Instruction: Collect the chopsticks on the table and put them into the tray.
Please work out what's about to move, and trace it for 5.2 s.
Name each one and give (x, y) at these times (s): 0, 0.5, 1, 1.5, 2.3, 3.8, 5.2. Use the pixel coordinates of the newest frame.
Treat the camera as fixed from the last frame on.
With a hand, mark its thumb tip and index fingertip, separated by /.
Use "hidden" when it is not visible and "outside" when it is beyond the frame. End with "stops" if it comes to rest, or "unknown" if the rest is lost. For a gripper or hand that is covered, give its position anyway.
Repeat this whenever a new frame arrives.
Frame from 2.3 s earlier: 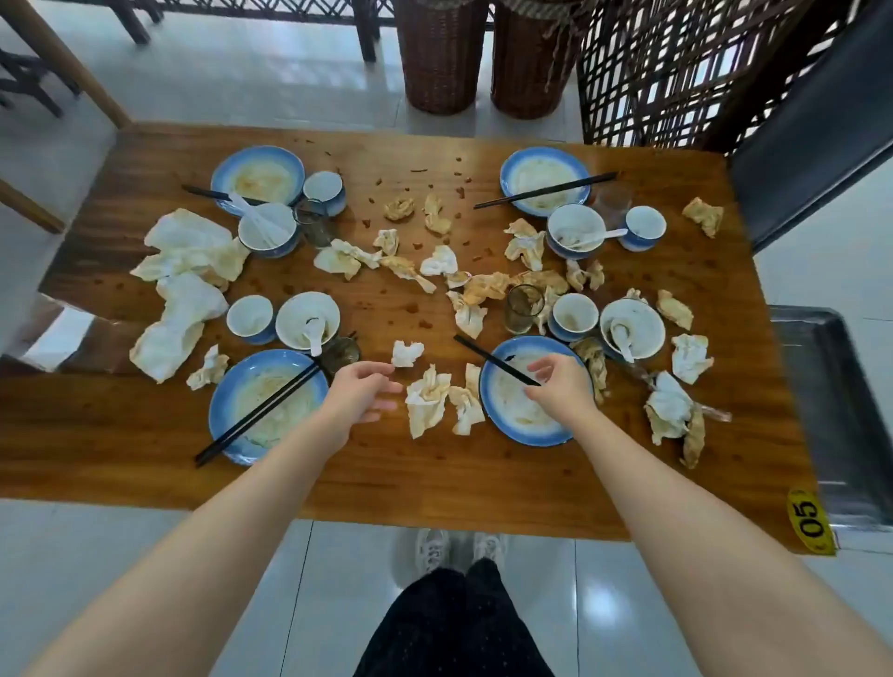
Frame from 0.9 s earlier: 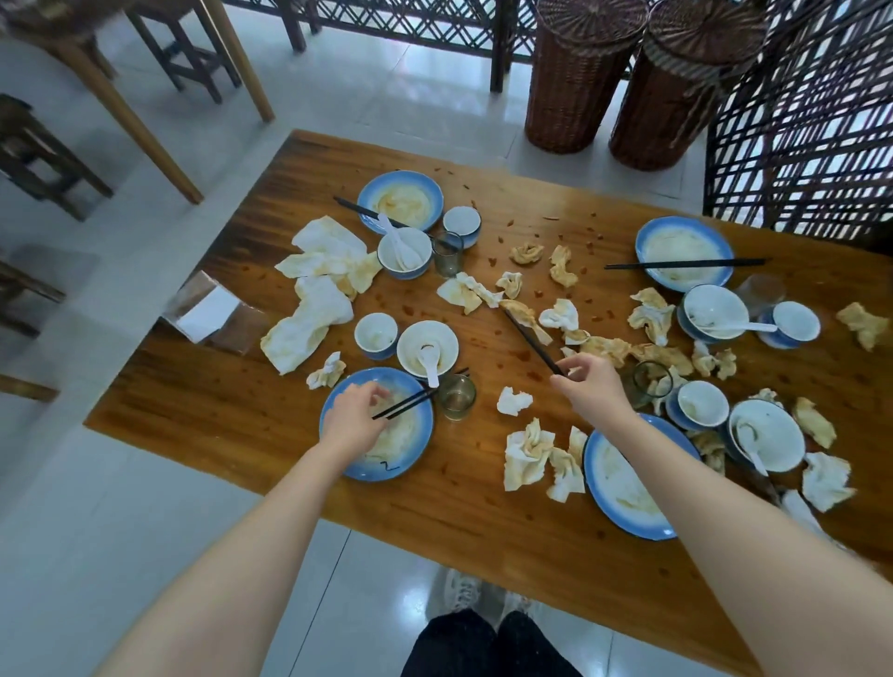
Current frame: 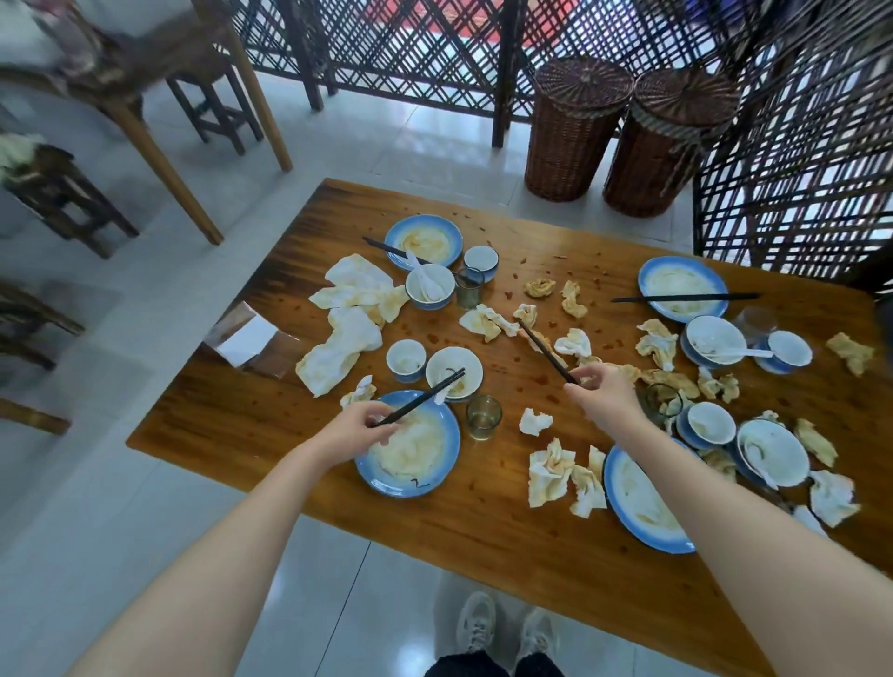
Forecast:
pair of black chopsticks: (554, 362) (619, 326) (686, 279) (666, 271) (664, 256) (523, 259) (563, 286)
pair of black chopsticks: (407, 408) (437, 321) (525, 293) (540, 279) (528, 279) (384, 234) (408, 242)
pair of black chopsticks: (687, 297) (687, 297) (687, 297) (687, 297) (700, 265) (523, 256) (564, 285)
left hand: (402, 424)/(406, 422) (437, 341)/(438, 342) (524, 314)/(520, 312) (545, 297)/(543, 297) (535, 290)/(536, 288) (383, 254)/(383, 254) (404, 258)/(406, 254)
right hand: (563, 382)/(566, 370) (625, 349)/(631, 340) (682, 310)/(683, 300) (677, 287)/(677, 279) (678, 258)/(678, 262) (516, 276)/(519, 269) (550, 299)/(549, 291)

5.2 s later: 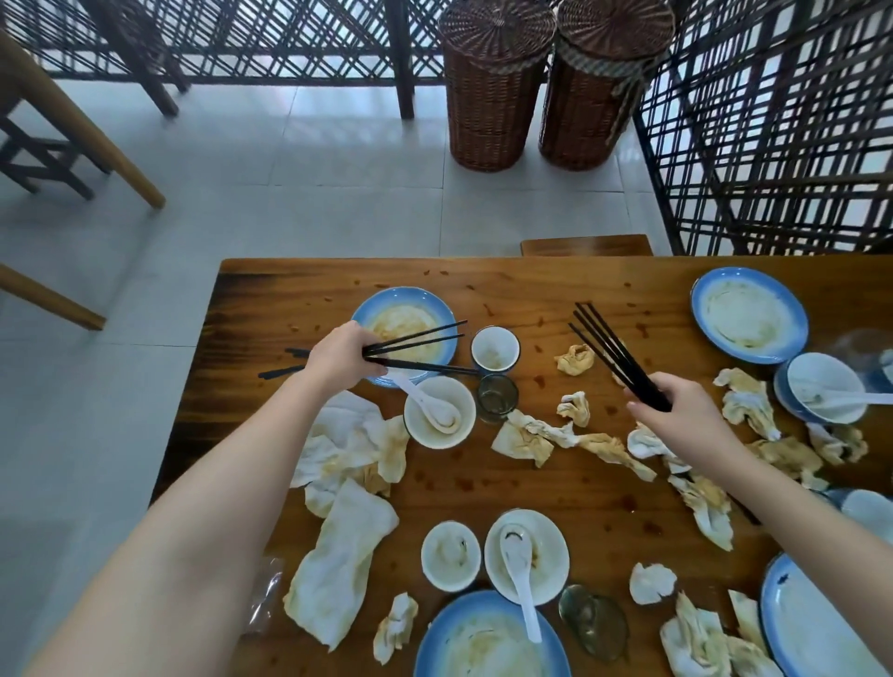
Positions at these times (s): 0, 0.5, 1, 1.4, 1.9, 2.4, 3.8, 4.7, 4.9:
pair of black chopsticks: (639, 384) (628, 392) (822, 512) outside outside outside outside outside outside
pair of black chopsticks: (384, 348) (320, 339) (454, 430) (803, 608) outside outside outside outside outside
pair of black chopsticks: (639, 381) (626, 387) (813, 499) outside outside outside outside outside outside
pair of black chopsticks: (398, 364) (323, 343) (463, 440) (830, 630) outside outside outside outside outside
left hand: (385, 370)/(385, 363) (316, 354)/(320, 370) (500, 427)/(482, 408) (876, 615)/(826, 562) outside outside outside outside outside
right hand: (624, 404)/(620, 393) (611, 417)/(607, 402) (777, 521)/(782, 520) outside outside outside outside outside outside

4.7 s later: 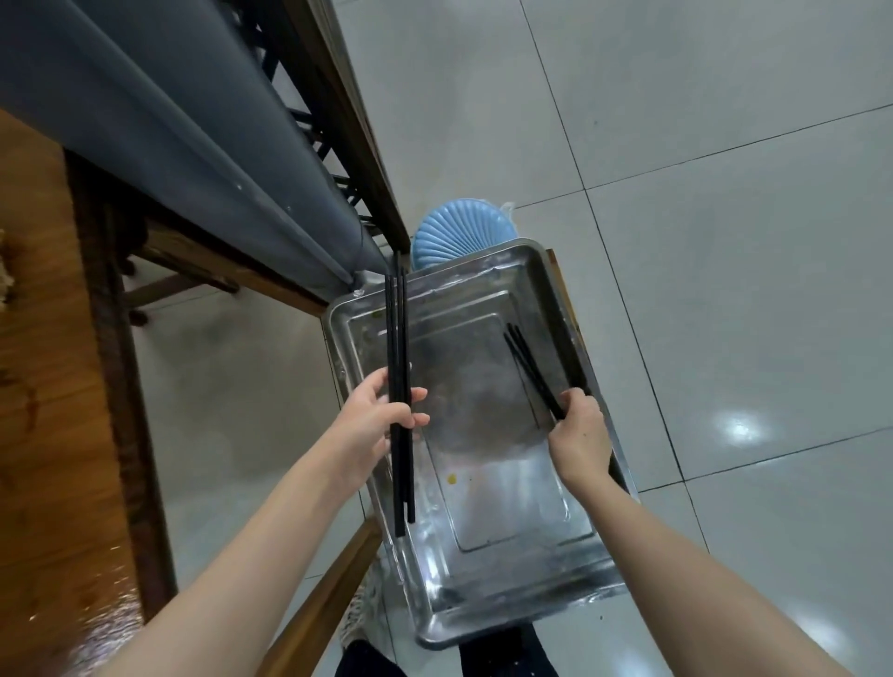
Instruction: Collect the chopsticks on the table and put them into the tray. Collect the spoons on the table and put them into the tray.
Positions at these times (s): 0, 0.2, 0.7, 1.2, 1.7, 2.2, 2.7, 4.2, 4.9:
pair of black chopsticks: (399, 398) (410, 408) (496, 411) (545, 402) stops
pair of black chopsticks: (547, 394) (552, 398) (570, 411) (570, 411) (570, 411) hidden hidden hidden hidden
pair of black chopsticks: (402, 398) (414, 408) (502, 412) (554, 414) (554, 414) hidden hidden hidden hidden
left hand: (406, 424)/(414, 372) (421, 430)/(423, 382) (510, 423)/(507, 392) (557, 427)/(546, 386) (481, 391)/(484, 363) (21, 560)/(67, 495) outside outside outside
right hand: (567, 421)/(561, 400) (566, 417)/(560, 391) (645, 443)/(634, 411) (691, 450)/(679, 415) (673, 423)/(653, 389) (381, 507)/(353, 425) outside outside outside

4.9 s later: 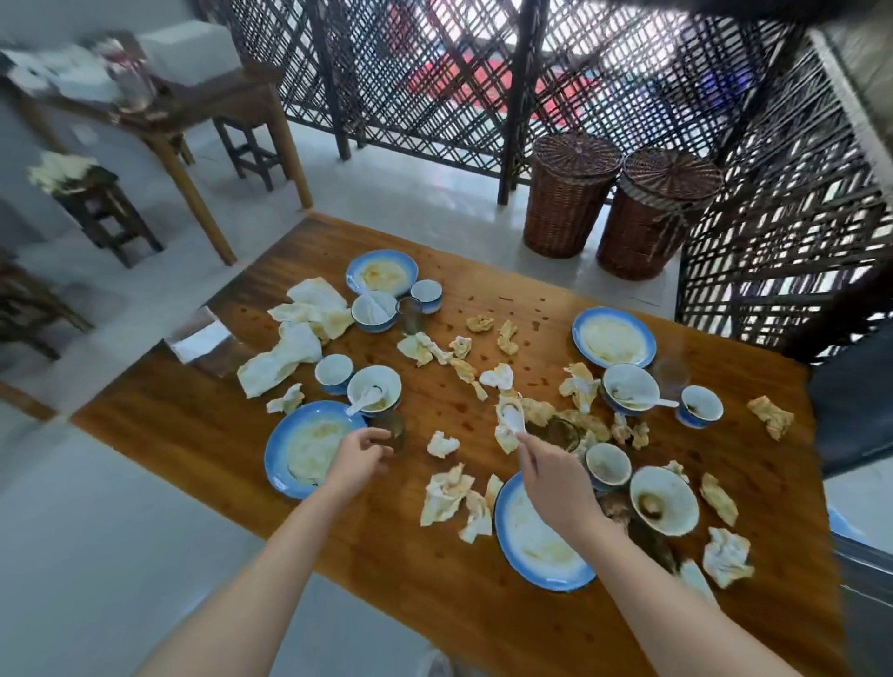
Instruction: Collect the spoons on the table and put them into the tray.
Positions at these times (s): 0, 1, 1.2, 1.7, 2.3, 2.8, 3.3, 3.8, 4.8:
white ceramic spoon: (513, 420) (492, 413) (516, 427) (736, 582) outside outside outside outside outside
white ceramic spoon: (367, 399) (366, 388) (399, 389) (589, 484) outside outside outside outside outside
left hand: (376, 446)/(388, 435) (353, 403)/(360, 398) (384, 409)/(390, 402) (581, 515)/(583, 505) outside outside outside outside outside
right hand: (519, 446)/(515, 429) (497, 436)/(495, 423) (519, 453)/(519, 438) (746, 627)/(738, 601) outside outside outside outside outside

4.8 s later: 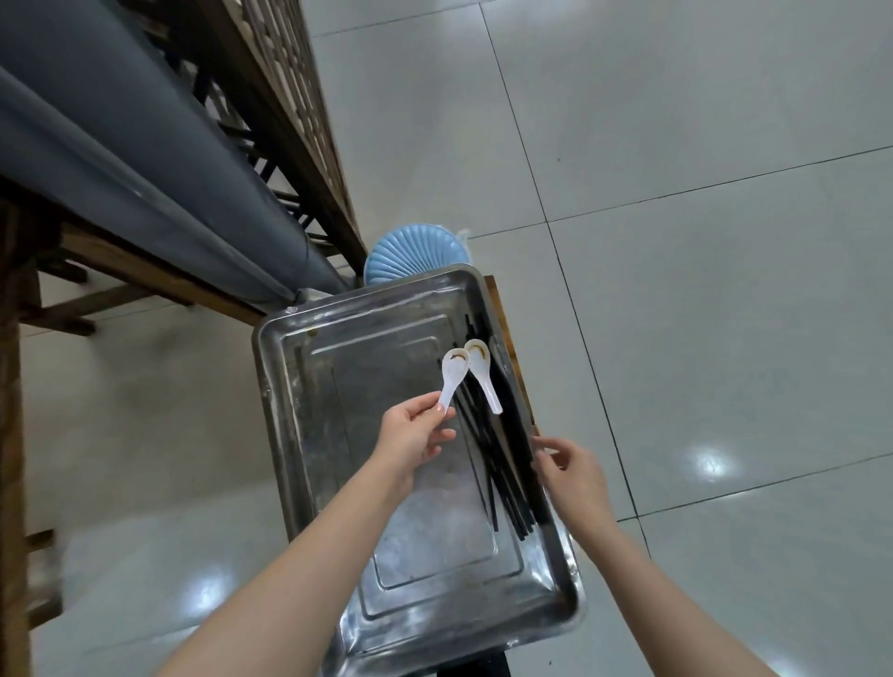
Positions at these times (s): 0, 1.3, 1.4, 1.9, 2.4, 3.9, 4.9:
white ceramic spoon: (452, 374) (484, 371) stops
left hand: (441, 407)/(446, 396) (210, 548)/(217, 495) (74, 627)/(98, 553) outside unknown
right hand: (538, 452)/(527, 442) (493, 477)/(472, 454) (427, 525)/(384, 498) outside unknown

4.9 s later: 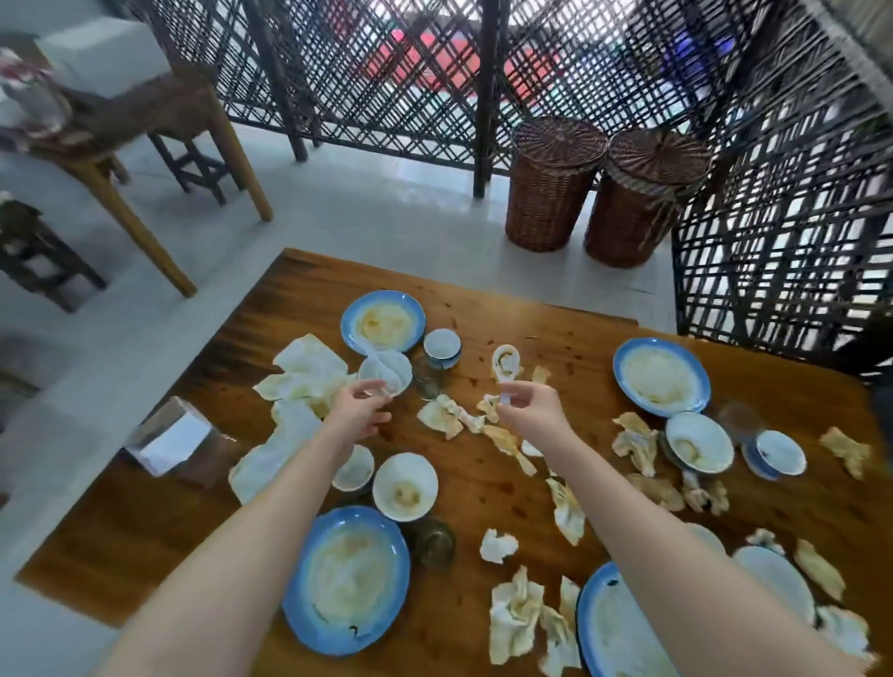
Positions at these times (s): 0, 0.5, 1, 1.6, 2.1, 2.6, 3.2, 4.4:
white ceramic spoon: (505, 368) (478, 354) (484, 362) (577, 434) outside outside outside outside
white ceramic spoon: (385, 371) (383, 374) (378, 385) (458, 382) (736, 585) outside outside outside
left hand: (387, 394)/(388, 382) (365, 352)/(377, 336) (356, 370)/(367, 366) (443, 431)/(459, 402) outside/(753, 633) outside outside outside
right hand: (497, 403)/(494, 383) (468, 381)/(467, 366) (481, 396)/(476, 378) (571, 482)/(568, 455) outside outside outside outside

